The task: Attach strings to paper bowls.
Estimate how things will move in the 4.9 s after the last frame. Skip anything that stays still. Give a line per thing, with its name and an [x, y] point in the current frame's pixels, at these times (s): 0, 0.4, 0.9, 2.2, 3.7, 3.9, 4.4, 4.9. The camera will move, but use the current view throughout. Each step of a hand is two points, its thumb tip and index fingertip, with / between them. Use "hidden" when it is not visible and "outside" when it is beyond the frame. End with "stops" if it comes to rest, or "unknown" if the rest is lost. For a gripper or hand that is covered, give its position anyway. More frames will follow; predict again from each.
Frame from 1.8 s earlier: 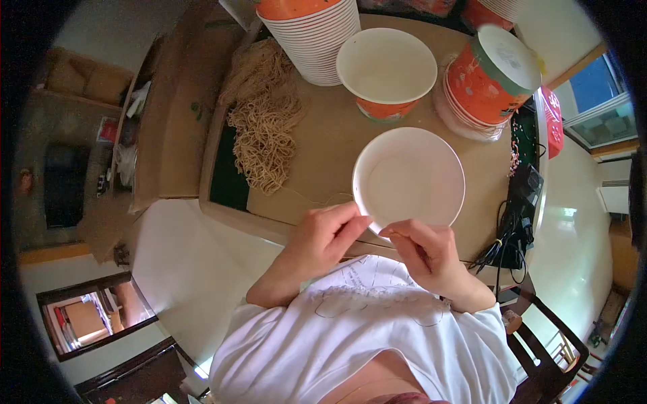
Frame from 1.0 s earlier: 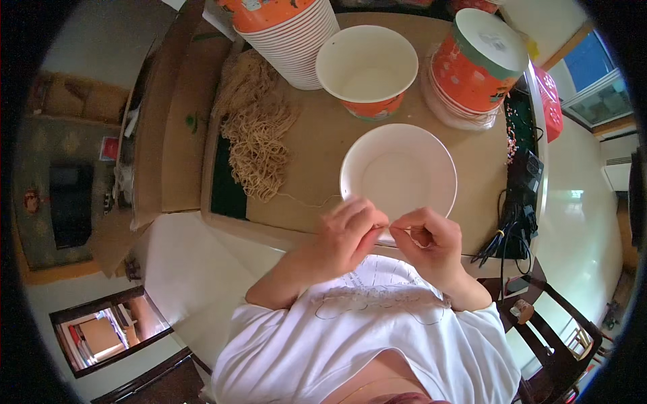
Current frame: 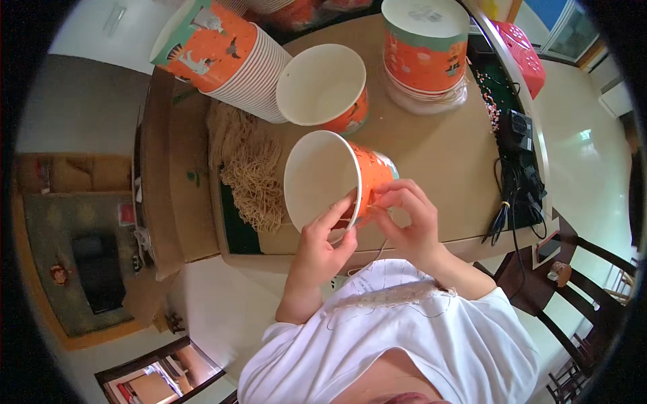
orange paper bowl with white inside: [337, 182] [336, 179] [322, 179] [328, 191] [319, 187] [325, 186] [342, 188] [339, 180]
piece of beige string: [382, 244] [383, 245] [369, 200] [358, 199] [370, 193] [379, 197] [378, 183] [390, 192]
left hand: [353, 230]/[355, 195] [346, 227]/[349, 209] [343, 228]/[342, 212] [344, 229]/[341, 195] [362, 191]/[361, 190] [371, 192]/[374, 191] [388, 196]/[389, 192] [389, 213]/[381, 208]
right hand: [376, 211]/[380, 205] [375, 208]/[380, 202] [366, 204]/[374, 199] [360, 206]/[368, 202] [369, 248]/[359, 237] [367, 252]/[346, 243] [385, 193]/[379, 183] [392, 185]/[394, 181]

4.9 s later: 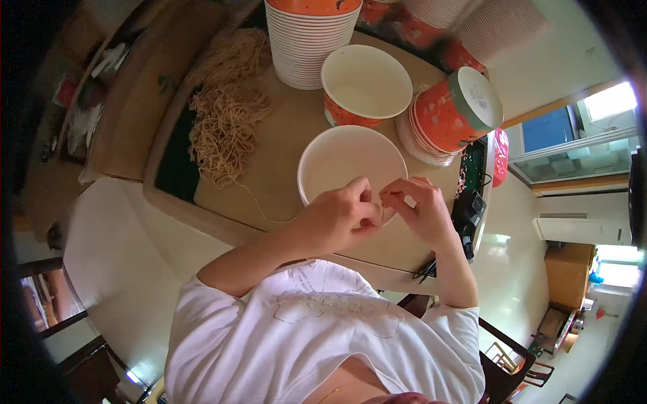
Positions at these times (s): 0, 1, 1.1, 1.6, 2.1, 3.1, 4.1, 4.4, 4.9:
piece of beige string: [382, 204] [377, 187] [376, 186] [370, 193] [371, 194] [364, 192] [359, 190] [360, 190] [359, 196]
left hand: [374, 221]/[370, 215] [374, 186]/[372, 193] [375, 184]/[373, 193] [368, 194]/[367, 195] [363, 193]/[369, 189] [358, 187]/[361, 178] [355, 181]/[354, 180] [357, 190]/[354, 185] [354, 195]/[356, 191]
right hand: [386, 200]/[387, 197] [378, 195]/[380, 190] [377, 196]/[381, 189] [380, 201]/[381, 189] [373, 197]/[379, 195] [366, 200]/[371, 198] stops

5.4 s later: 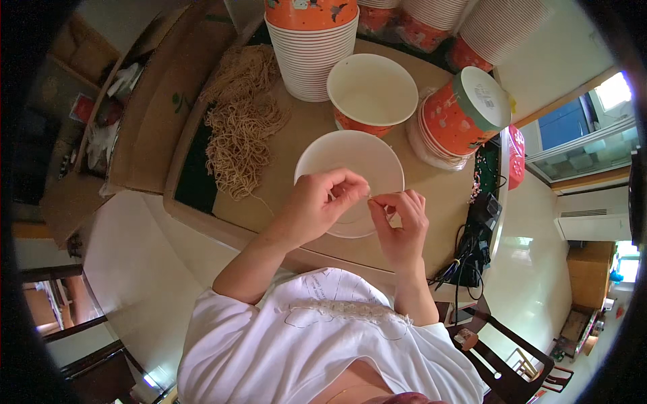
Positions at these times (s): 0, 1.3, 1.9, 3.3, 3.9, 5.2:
orange paper bowl with white inside: [350, 174] [353, 178] [372, 192] [370, 179] [358, 171] [365, 170]
piece of beige string: [368, 196] [361, 184] [346, 188] [429, 223] [364, 218] [351, 183]
left hand: [361, 189]/[362, 187] [336, 164]/[337, 158] [348, 145]/[348, 140] [328, 221]/[329, 213] [349, 211]/[356, 198] [360, 212]/[363, 201]
right hand: [373, 204]/[378, 205] [383, 220]/[389, 216] [342, 245]/[348, 234] [502, 224]/[495, 211] [392, 216]/[390, 211] [371, 224]/[379, 223]

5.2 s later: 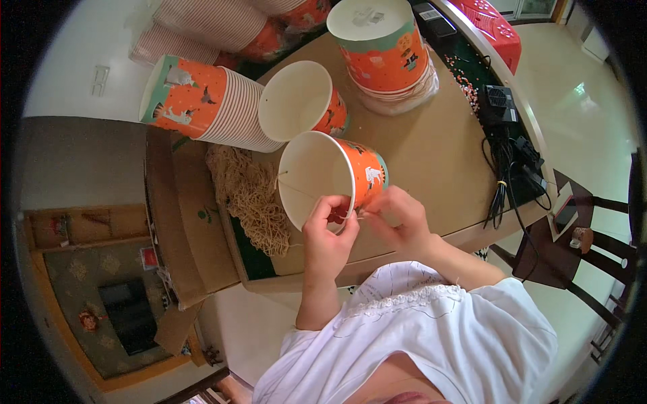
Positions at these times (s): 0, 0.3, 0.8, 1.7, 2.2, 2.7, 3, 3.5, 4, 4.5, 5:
orange paper bowl with white inside: [330, 180] [329, 181] [321, 191] [300, 199] [286, 206] [277, 211] stops
piece of beige string: [323, 200] [323, 201] [346, 212] [355, 208] [362, 207] [347, 190] [355, 194] [358, 196] [346, 194] [341, 191] [337, 196]
left hand: [353, 214]/[348, 204] [355, 214]/[352, 201] [358, 212]/[360, 201] [349, 199]/[345, 195] [362, 243]/[352, 231] [344, 196]/[337, 196] [352, 209]/[347, 208] [353, 216]/[357, 212] [344, 198]/[345, 197] [334, 193]/[343, 196] [336, 200]/[338, 199]
right hand: [367, 219]/[370, 215] [366, 211]/[371, 206] [368, 206]/[372, 201] [365, 200]/[362, 192] [363, 183]/[363, 182] [360, 191]/[363, 192] [362, 186]/[361, 185] [359, 189]/[358, 188] [355, 196]/[349, 191] [353, 192]/[344, 189] [348, 202]/[340, 194]

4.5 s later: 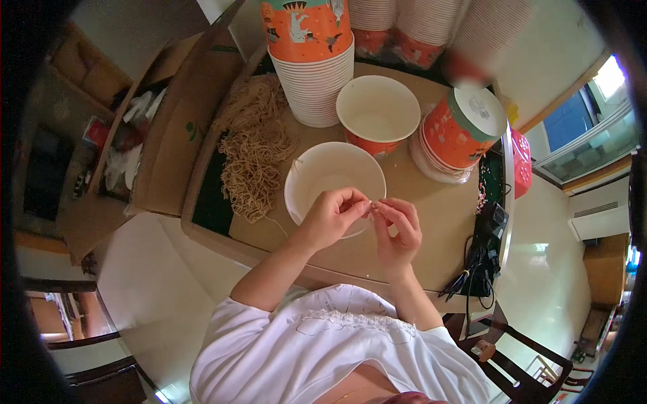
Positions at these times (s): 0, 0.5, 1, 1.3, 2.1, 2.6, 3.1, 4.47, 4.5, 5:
piece of beige string: [371, 205] [366, 207] [368, 208] [370, 208] [366, 210] [362, 211] [367, 219] [363, 214] [363, 214] [375, 225]
left hand: [367, 203]/[369, 210] [363, 210]/[364, 209] [361, 206]/[365, 204] [362, 212]/[365, 207] [356, 209]/[356, 207] [355, 215]/[353, 212] [363, 221]/[361, 217] [355, 211]/[349, 208] [356, 212]/[350, 209] [362, 227]/[360, 223]
right hand: [378, 212]/[378, 206] [369, 217]/[372, 207] [372, 215]/[377, 212] [370, 213]/[376, 211] [368, 214]/[372, 205] [369, 219]/[370, 213] [374, 225]/[373, 221] [373, 227]/[374, 224] [375, 228]/[375, 225] [379, 231]/[383, 225]

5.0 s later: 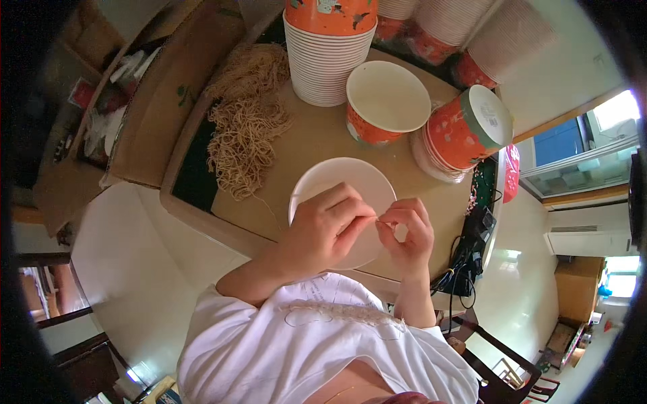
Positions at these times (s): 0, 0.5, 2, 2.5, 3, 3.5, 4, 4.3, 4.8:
orange paper bowl with white inside: [344, 204] [340, 206] [333, 215] [345, 223] [523, 154] [552, 121] [527, 102] [487, 122] [472, 126]
piece of beige string: [377, 217] [353, 199] [384, 201] [394, 205] [496, 172] [514, 164] hidden hidden hidden
left hand: [365, 218]/[365, 214] [317, 189]/[314, 186] [297, 171]/[297, 173] [306, 197]/[310, 198] [429, 141]/[451, 88] [486, 115]/[535, 90] [506, 171]/[525, 137] [444, 201]/[464, 182] [273, 213]/[276, 205]
right hand: [377, 223]/[383, 217] [393, 219]/[397, 214] [383, 186]/[379, 189] [391, 205]/[391, 203] [539, 196]/[545, 189] [544, 152]/[546, 140] [535, 94]/[528, 85] [519, 110]/[516, 102] [510, 124]/[507, 109]

